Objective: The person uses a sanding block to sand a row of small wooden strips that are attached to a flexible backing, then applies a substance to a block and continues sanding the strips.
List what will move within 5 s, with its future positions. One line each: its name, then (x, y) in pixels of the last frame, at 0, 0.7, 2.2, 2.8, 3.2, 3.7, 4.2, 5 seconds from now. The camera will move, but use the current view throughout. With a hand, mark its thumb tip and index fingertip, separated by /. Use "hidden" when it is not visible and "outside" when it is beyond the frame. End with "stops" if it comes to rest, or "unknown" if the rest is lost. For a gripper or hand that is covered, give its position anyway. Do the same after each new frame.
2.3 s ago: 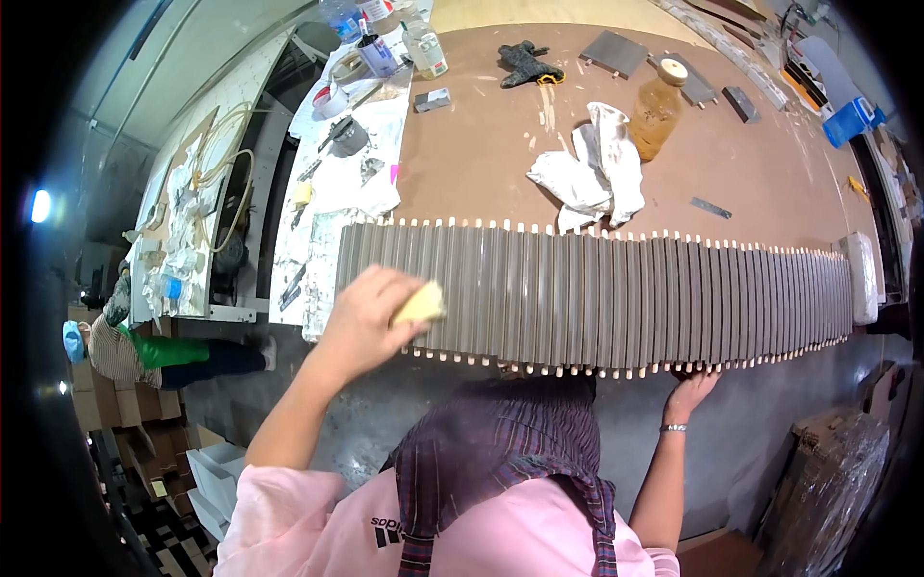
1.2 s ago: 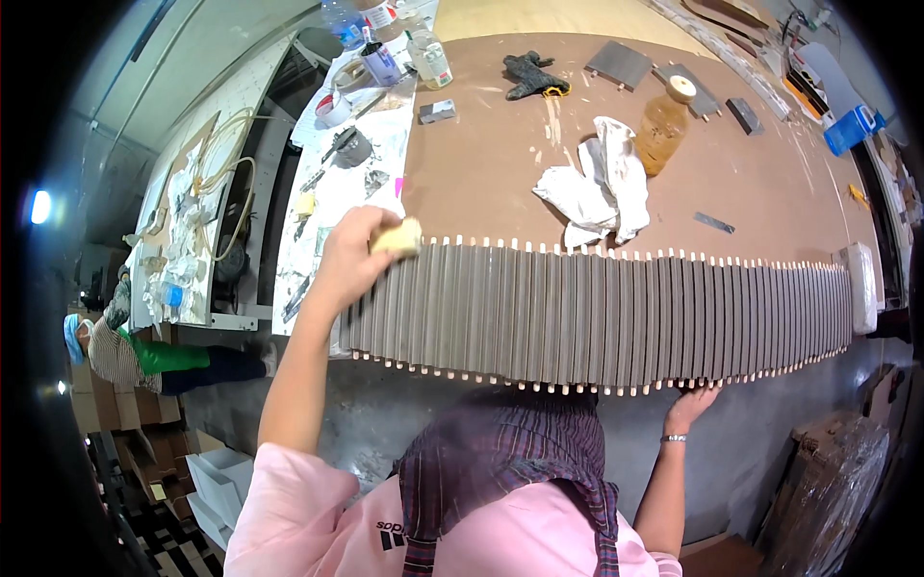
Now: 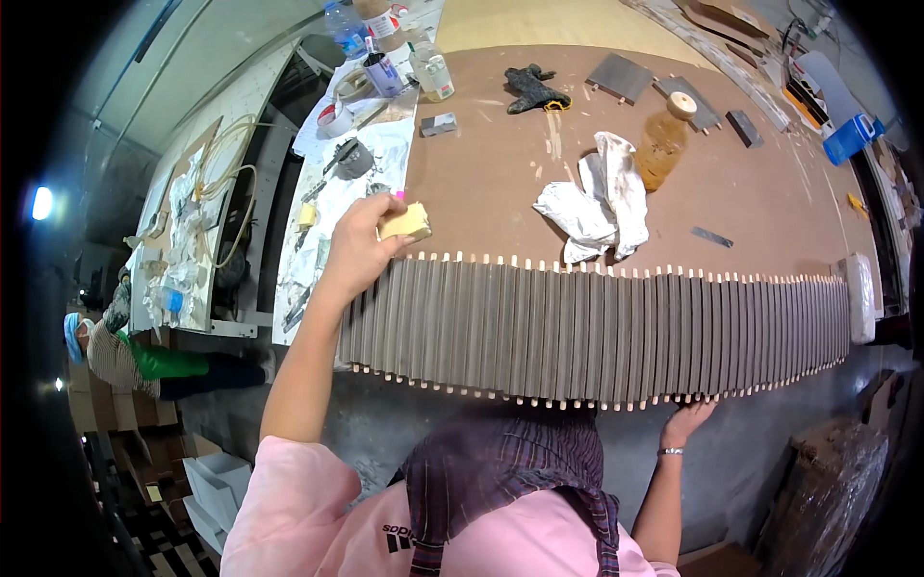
yellow sponge sanding block: (404, 224) (390, 357) (389, 238) (373, 244) (370, 249) (358, 235) (348, 235) (341, 274)
left hand: (403, 243)/(398, 214) (386, 374)/(388, 342) (391, 251)/(387, 223) (369, 256)/(367, 222) (370, 266)/(370, 236) (359, 251)/(354, 221) (348, 249)/(344, 222) (341, 294)/(340, 264)

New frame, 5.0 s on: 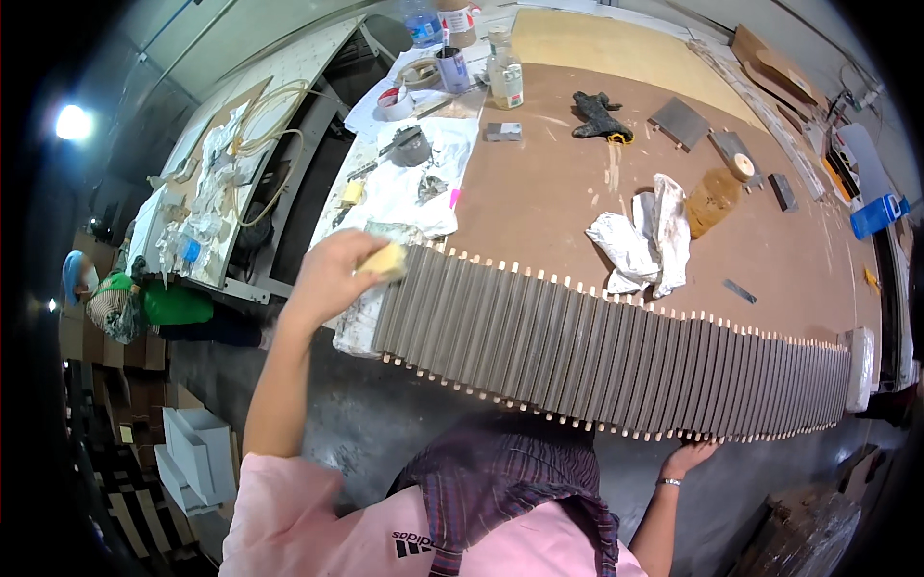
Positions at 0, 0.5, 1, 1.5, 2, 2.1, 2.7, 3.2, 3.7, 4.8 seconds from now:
yellow sponge sanding block: (383, 263) (380, 256) (389, 224) (387, 280) (380, 323) (375, 356) (391, 298) (407, 285) (401, 221) (373, 346)
left hand: (379, 282)/(383, 252) (384, 272)/(383, 247) (391, 240)/(391, 213) (385, 299)/(389, 263) (380, 345)/(376, 310) (374, 373)/(377, 340) (393, 318)/(393, 279) (412, 298)/(411, 269) (402, 236)/(396, 207) (370, 365)/(380, 331)

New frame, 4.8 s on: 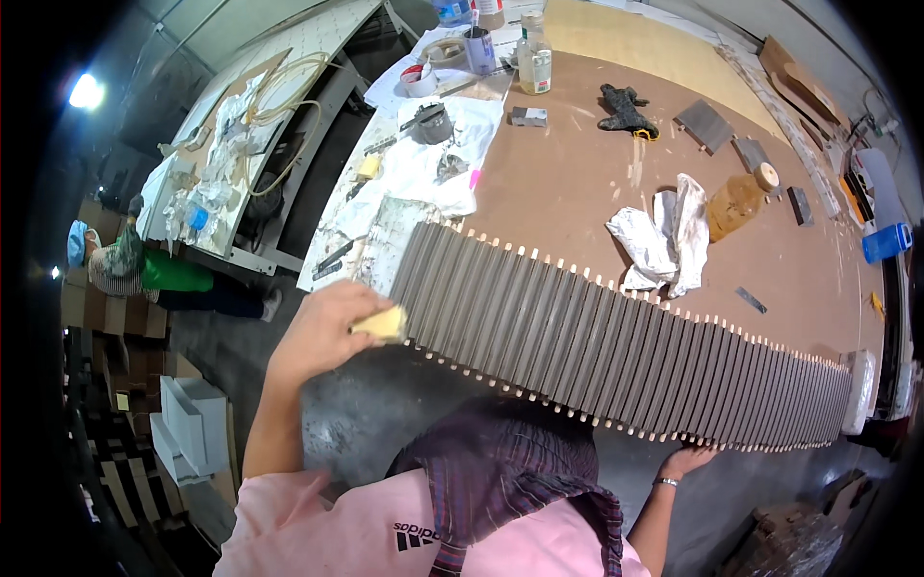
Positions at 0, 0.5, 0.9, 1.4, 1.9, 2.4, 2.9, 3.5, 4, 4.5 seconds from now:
yellow sponge sanding block: (381, 325) (404, 307) (409, 310) (416, 317) (416, 349) (419, 355) (445, 341) (441, 376) (508, 370) (510, 389)
left hand: (377, 345)/(390, 310) (403, 330)/(408, 289) (408, 328)/(412, 290) (419, 334)/(423, 299) (416, 362)/(422, 325) (423, 374)/(426, 342) (451, 359)/(442, 322) (436, 392)/(446, 358) (498, 382)/(514, 351) (493, 397)/(518, 370)

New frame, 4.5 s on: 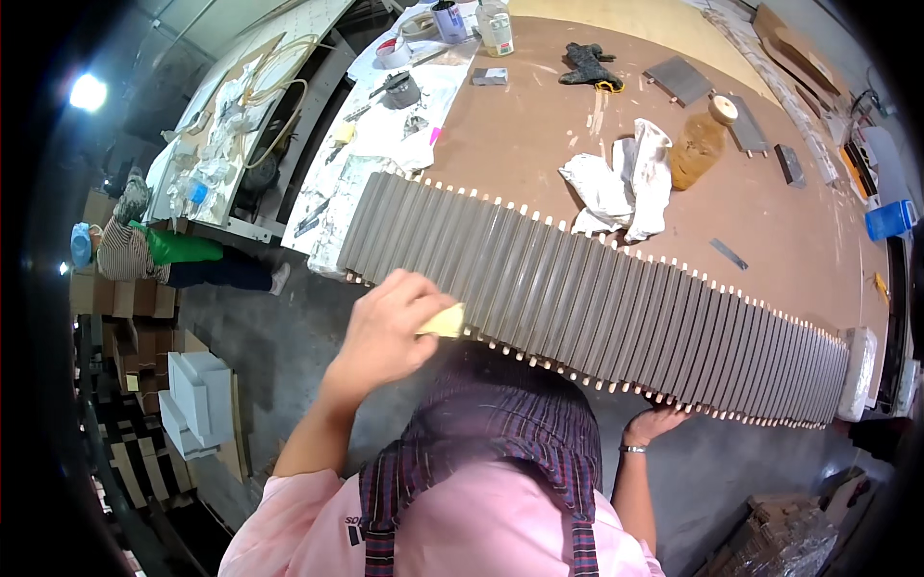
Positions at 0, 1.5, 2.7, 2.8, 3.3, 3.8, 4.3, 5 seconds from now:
yellow sponge sanding block: (443, 320) (475, 320) (348, 246) (356, 269) (392, 164) (345, 234) (327, 296) (377, 181)
left hand: (428, 329)/(450, 301) (463, 334)/(487, 304) (354, 262)/(350, 231) (353, 284)/(354, 250) (390, 177)/(394, 151) (338, 252)/(348, 221) (320, 307)/(331, 279) (374, 191)/(383, 166)

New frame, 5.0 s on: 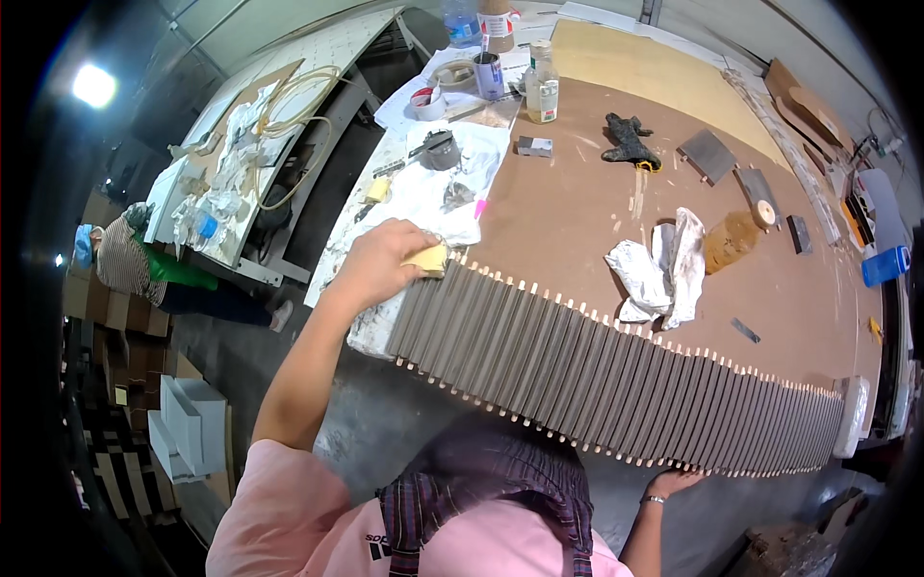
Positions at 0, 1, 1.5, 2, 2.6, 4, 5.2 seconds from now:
yellow sponge sanding block: (426, 260) (480, 251) (482, 259) (507, 281) (517, 288) (477, 278) (441, 389)
left hand: (422, 271)/(432, 244) (461, 259)/(484, 239) (461, 260)/(488, 248) (489, 284)/(517, 266) (494, 287)/(524, 264) (461, 285)/(477, 256) (426, 399)/(449, 371)
right hand: (698, 467)/(702, 457) (693, 464)/(700, 455) (687, 468)/(699, 460) (675, 470)/(693, 470) (653, 477)/(677, 476) (679, 475)/(690, 468) (681, 470)/(693, 461)

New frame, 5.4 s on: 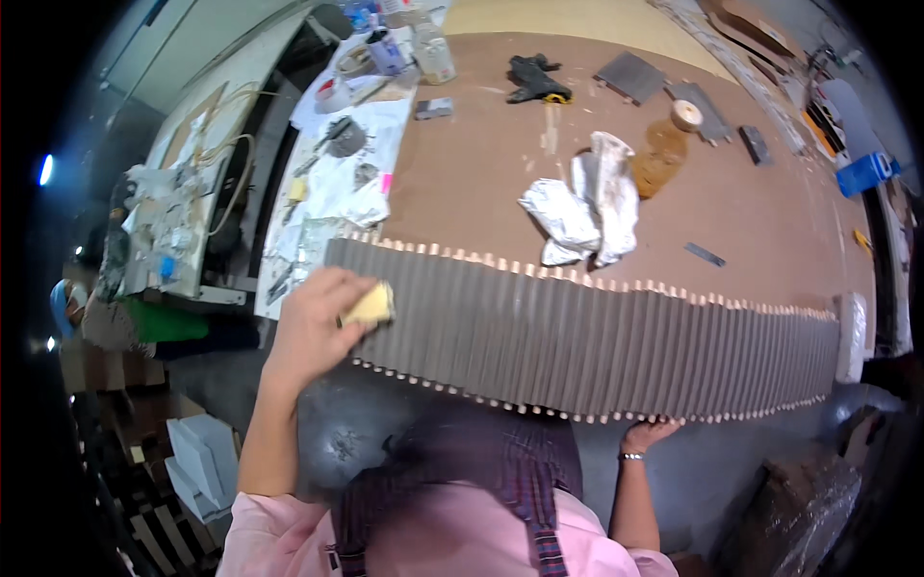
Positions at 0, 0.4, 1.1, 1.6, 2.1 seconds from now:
yellow sponge sanding block: (368, 304) (352, 370) (560, 258) (540, 255) (458, 296)
left hand: (360, 325)/(365, 284) (348, 389)/(355, 353) (547, 274)/(560, 240) (531, 273)/(541, 233) (431, 284)/(478, 264)
right hand: (662, 413)/(672, 404) (648, 410)/(666, 397) (653, 405)/(667, 390) (651, 402)/(666, 385) (657, 392)/(671, 384)

